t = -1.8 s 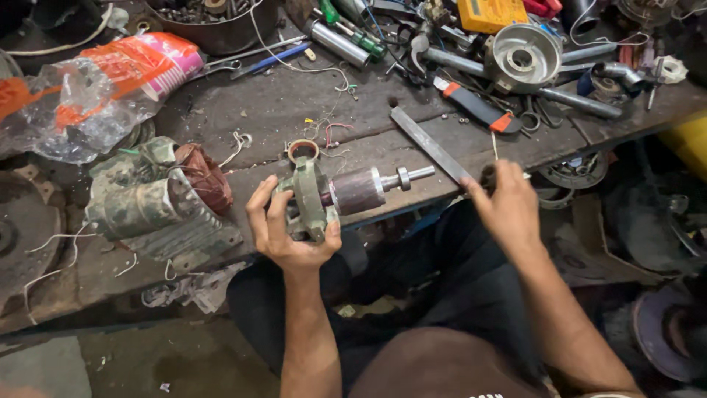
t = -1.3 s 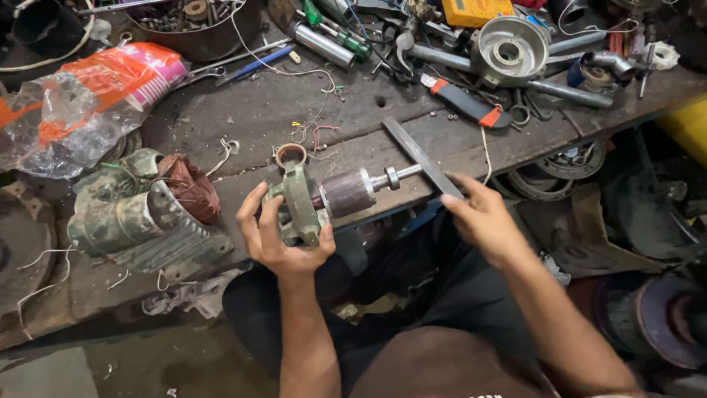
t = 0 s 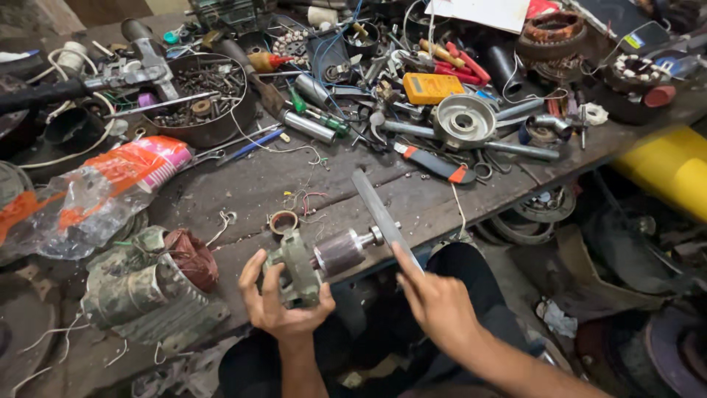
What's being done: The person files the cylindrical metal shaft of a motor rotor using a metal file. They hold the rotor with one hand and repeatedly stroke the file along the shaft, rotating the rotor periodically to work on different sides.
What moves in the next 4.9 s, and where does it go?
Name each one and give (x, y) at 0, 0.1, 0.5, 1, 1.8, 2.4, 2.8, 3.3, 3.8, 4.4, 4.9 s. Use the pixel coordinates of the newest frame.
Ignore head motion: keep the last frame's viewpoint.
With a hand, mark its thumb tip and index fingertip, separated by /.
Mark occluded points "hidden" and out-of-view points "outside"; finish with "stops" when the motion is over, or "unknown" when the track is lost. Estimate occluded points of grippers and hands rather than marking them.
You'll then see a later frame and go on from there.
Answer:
flat metal file: (386, 223) (401, 243) (391, 233) (393, 242) (391, 237) (380, 221) (379, 218) (456, 206) (380, 218) (390, 241) (392, 245)
right hand: (401, 284)/(397, 245) (417, 307)/(413, 267) (405, 290)/(402, 251) (409, 302)/(408, 265) (408, 290)/(403, 256) (397, 278)/(389, 242) (397, 275)/(392, 246) (461, 267)/(474, 236) (401, 284)/(398, 248) (406, 305)/(404, 259) (410, 312)/(409, 267)

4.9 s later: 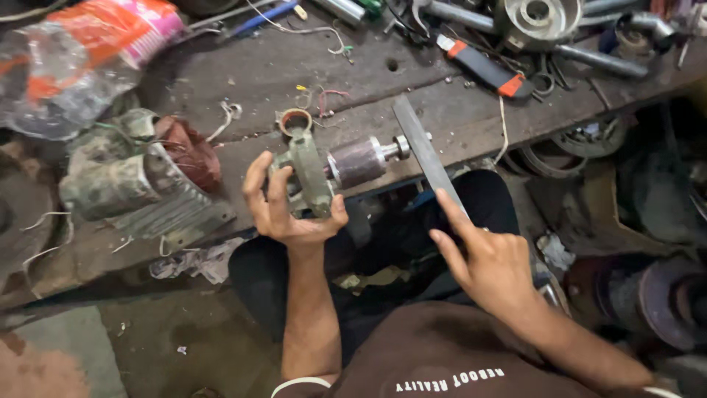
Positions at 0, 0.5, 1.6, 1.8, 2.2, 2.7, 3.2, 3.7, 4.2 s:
motor rotor with green end cover: (342, 166) (340, 168) (343, 168) (341, 168) (338, 170) (340, 171) (354, 176) (348, 173) (342, 169)
flat metal file: (429, 161) (425, 158) (420, 139) (439, 147) (501, 155) (463, 121) (480, 125) (480, 125) (466, 119)
right hand: (433, 236)/(442, 188) (429, 222)/(437, 176) (424, 196)/(426, 158) (443, 210)/(445, 174) (494, 209)/(511, 176) (494, 146)/(513, 130) (440, 155)/(436, 147) (426, 153)/(423, 153) (492, 139)/(512, 131)

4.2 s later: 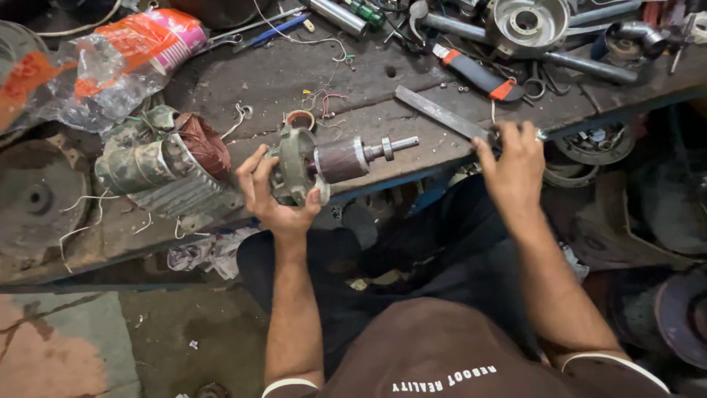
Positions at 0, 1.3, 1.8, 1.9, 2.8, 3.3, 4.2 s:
motor rotor with green end cover: (329, 163) (329, 149) (321, 143) (321, 143) (320, 148) (324, 148) (324, 157)
flat metal file: (453, 121) (386, 101) (383, 95) (382, 94) (385, 98) (387, 99) (448, 95)
left hand: (321, 186)/(275, 158) (325, 169)/(282, 153) (324, 165)/(279, 153) (321, 165)/(278, 153) (322, 169)/(277, 156) (323, 171)/(278, 154) (318, 176)/(277, 158)
right hand: (479, 140)/(499, 132) (406, 158)/(404, 122) (403, 162)/(402, 129) (405, 163)/(403, 130) (400, 167)/(402, 134) (406, 169)/(408, 136) (448, 156)/(459, 121)

